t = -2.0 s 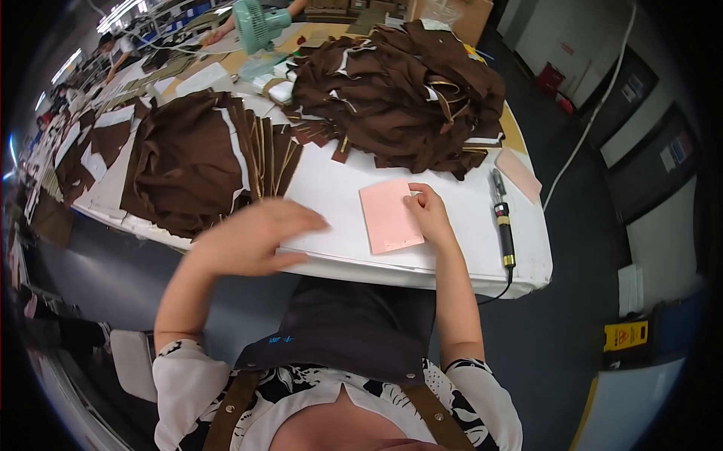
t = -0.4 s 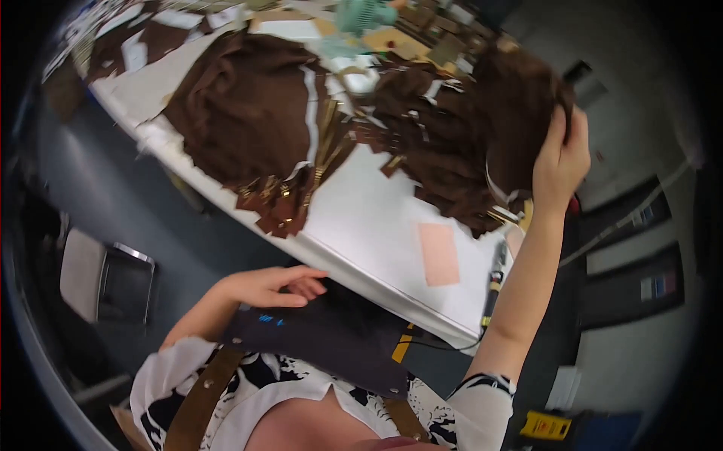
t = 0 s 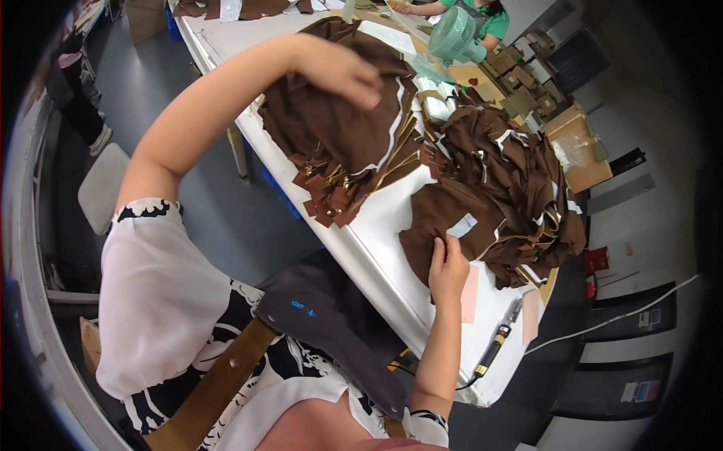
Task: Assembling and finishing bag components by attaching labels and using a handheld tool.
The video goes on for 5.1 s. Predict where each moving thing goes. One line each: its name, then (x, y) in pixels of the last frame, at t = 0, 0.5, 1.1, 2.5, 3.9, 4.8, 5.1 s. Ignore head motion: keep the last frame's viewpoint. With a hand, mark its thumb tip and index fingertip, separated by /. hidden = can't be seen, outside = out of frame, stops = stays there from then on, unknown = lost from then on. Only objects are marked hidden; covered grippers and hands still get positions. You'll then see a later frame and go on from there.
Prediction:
brown zippered bag lining: (448, 229) (453, 228) (436, 242) (393, 240) (392, 247) (413, 255) (423, 253)
left hand: (372, 103)/(370, 85) (371, 112)/(361, 99) (396, 257)/(424, 236) (438, 262)/(436, 241) (430, 261)/(430, 255) (461, 257)/(460, 247) (470, 245)/(466, 243)
right hand: (438, 239)/(443, 238) (434, 242)/(437, 242) (391, 264)/(394, 256) (434, 256)/(439, 249) (435, 271)/(445, 257) (464, 252)/(487, 244) (476, 255)/(483, 255)

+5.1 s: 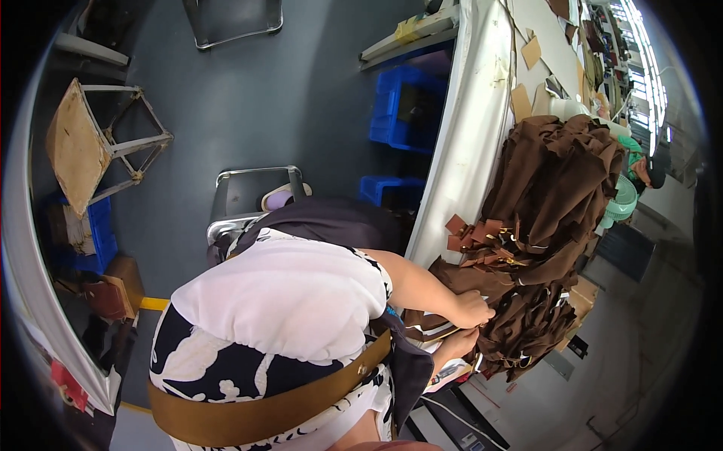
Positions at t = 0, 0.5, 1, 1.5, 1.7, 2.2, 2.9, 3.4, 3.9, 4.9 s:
brown zippered bag lining: (454, 295) (449, 299) (443, 291) (442, 281) (442, 280) (443, 280) (443, 283) (466, 272) (448, 259) (449, 277)
left hand: (483, 322)/(481, 317) (495, 312)/(488, 306) (486, 312)/(480, 305) (470, 318)/(469, 309) (469, 316)/(470, 308) (477, 303)/(473, 299) (462, 313)/(466, 309) (473, 309)/(474, 301) (474, 312)/(483, 301) (455, 298)/(484, 300)
right hand: (475, 325)/(475, 326) (462, 334)/(461, 334) (466, 316)/(476, 322) (473, 319)/(479, 322) (474, 316)/(478, 316) (474, 318)/(475, 314) (443, 337)/(452, 338) (420, 243)/(427, 220) (496, 287)/(523, 288) (446, 347)/(444, 344)

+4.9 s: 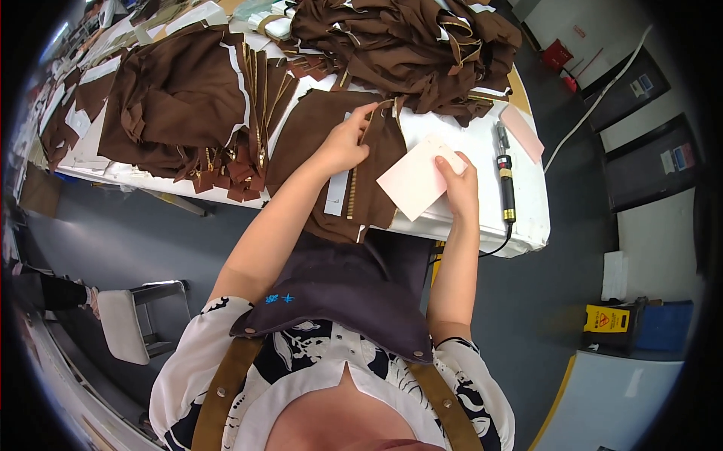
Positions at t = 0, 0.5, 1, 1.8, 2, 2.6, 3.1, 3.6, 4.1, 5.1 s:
pink rectangular card: (420, 177) (394, 171) (398, 174) (436, 172) stops
brown zippered bag lining: (333, 163) (333, 166) (332, 170) (337, 152) (320, 129) (331, 150) (318, 160) (323, 164) (342, 162) (347, 153)
left hand: (365, 149)/(372, 106) (339, 121)/(344, 98) (349, 151)/(346, 106) (308, 150)/(306, 126) (273, 96)/(262, 87) outside (372, 179)/(359, 165) (332, 159)/(337, 137) (344, 151)/(356, 120) (346, 184)/(345, 169)
right hand: (438, 156)/(441, 155) (407, 156)/(415, 150) (416, 157)/(425, 148) (383, 71)/(379, 77) (406, 72)/(397, 76) (412, 186)/(384, 173) (371, 188)/(366, 193) (383, 188)/(387, 189) (377, 166)/(380, 145) (393, 161)/(394, 143)

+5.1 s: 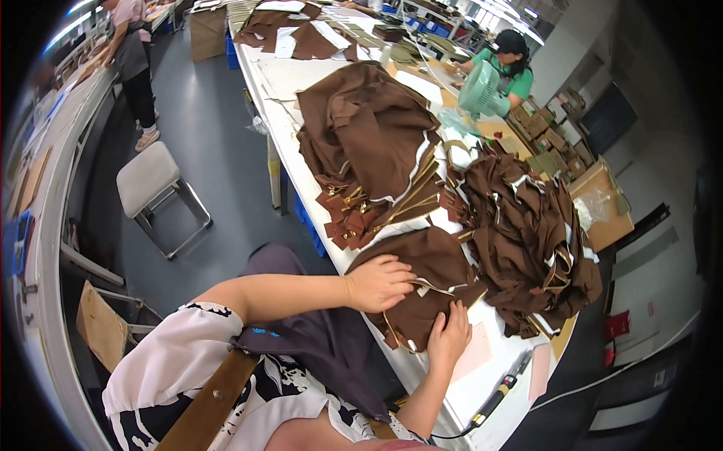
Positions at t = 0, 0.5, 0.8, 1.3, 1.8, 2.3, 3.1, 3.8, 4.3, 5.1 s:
brown zippered bag lining: (418, 284) (418, 306) (418, 306) (418, 306) (418, 306) (418, 306) (418, 306) (418, 306) (418, 306) (425, 293)
left hand: (400, 302)/(410, 293) (251, 253)/(255, 247) (230, 287)/(228, 278) (216, 309)/(215, 300) (211, 308)/(211, 301) (208, 316)/(208, 308) (239, 268)/(240, 263) (255, 209)/(259, 210) (396, 288)/(405, 278) (427, 271)/(436, 262)
right hand: (441, 317)/(453, 306) (272, 272)/(271, 266) (303, 241)/(305, 239) (334, 225)/(337, 226) (339, 221)/(345, 224) (337, 238)/(338, 237) (281, 310)/(284, 313) (378, 353)/(378, 346) (451, 398)/(456, 393) (432, 330)/(444, 326)

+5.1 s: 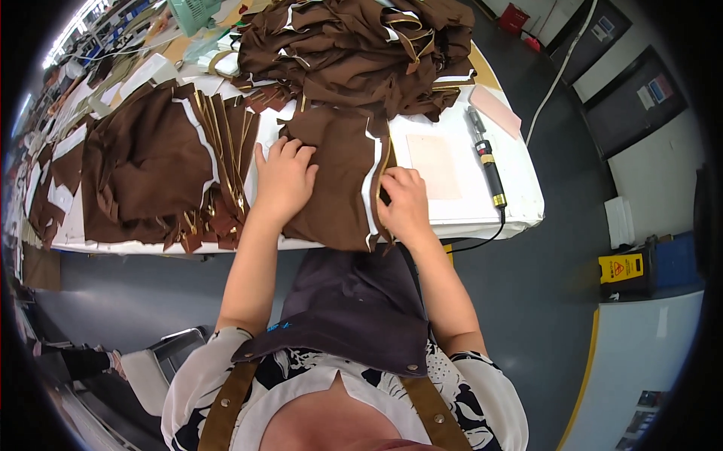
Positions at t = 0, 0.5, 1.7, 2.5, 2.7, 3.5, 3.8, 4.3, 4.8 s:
pink rectangular card: (433, 167) (433, 167) (433, 167) (433, 167) (432, 167) (417, 148) (396, 187) (385, 176) (383, 182)
left hand: (311, 164)/(308, 149) (289, 147)/(290, 141) (336, 164)/(327, 130) (337, 195)/(338, 167) (340, 199)/(342, 167) (365, 224)/(346, 160) (358, 228)/(343, 157) (354, 237)/(349, 159) (351, 237)/(352, 163)
right hand: (376, 193)/(379, 179) (376, 199)/(376, 177) (350, 155)/(354, 134) (425, 187)/(463, 161) (415, 184)/(446, 163) (439, 142)/(436, 144) (406, 173)/(412, 171) (395, 160)/(400, 163) (390, 173)/(398, 180)

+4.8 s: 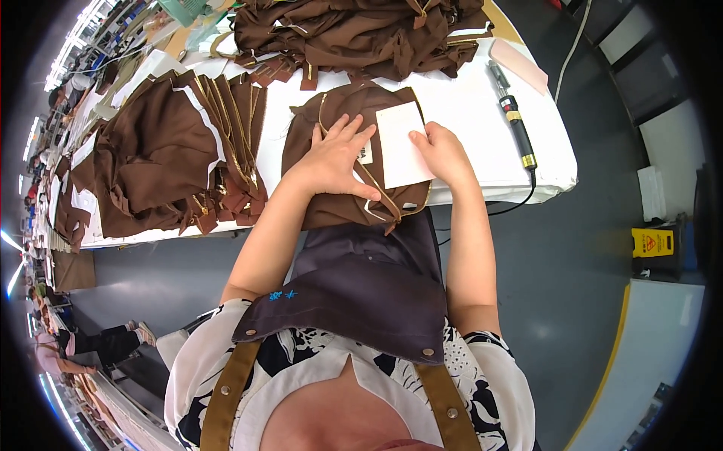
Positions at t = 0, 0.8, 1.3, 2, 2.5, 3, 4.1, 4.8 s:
pink rectangular card: (406, 144) (401, 147) (404, 147) (415, 139) stops
left hand: (373, 204)/(370, 126) (385, 172)/(372, 128) (399, 173)/(401, 137) (406, 166)/(406, 130) (398, 162)/(396, 125) (383, 165)/(377, 147) (384, 158)/(377, 148) (378, 156)/(375, 146)
right hand: (411, 134)/(422, 141) (424, 142)/(437, 131) (428, 136)/(435, 140) (422, 124)/(440, 126) (424, 123)/(442, 129) stops

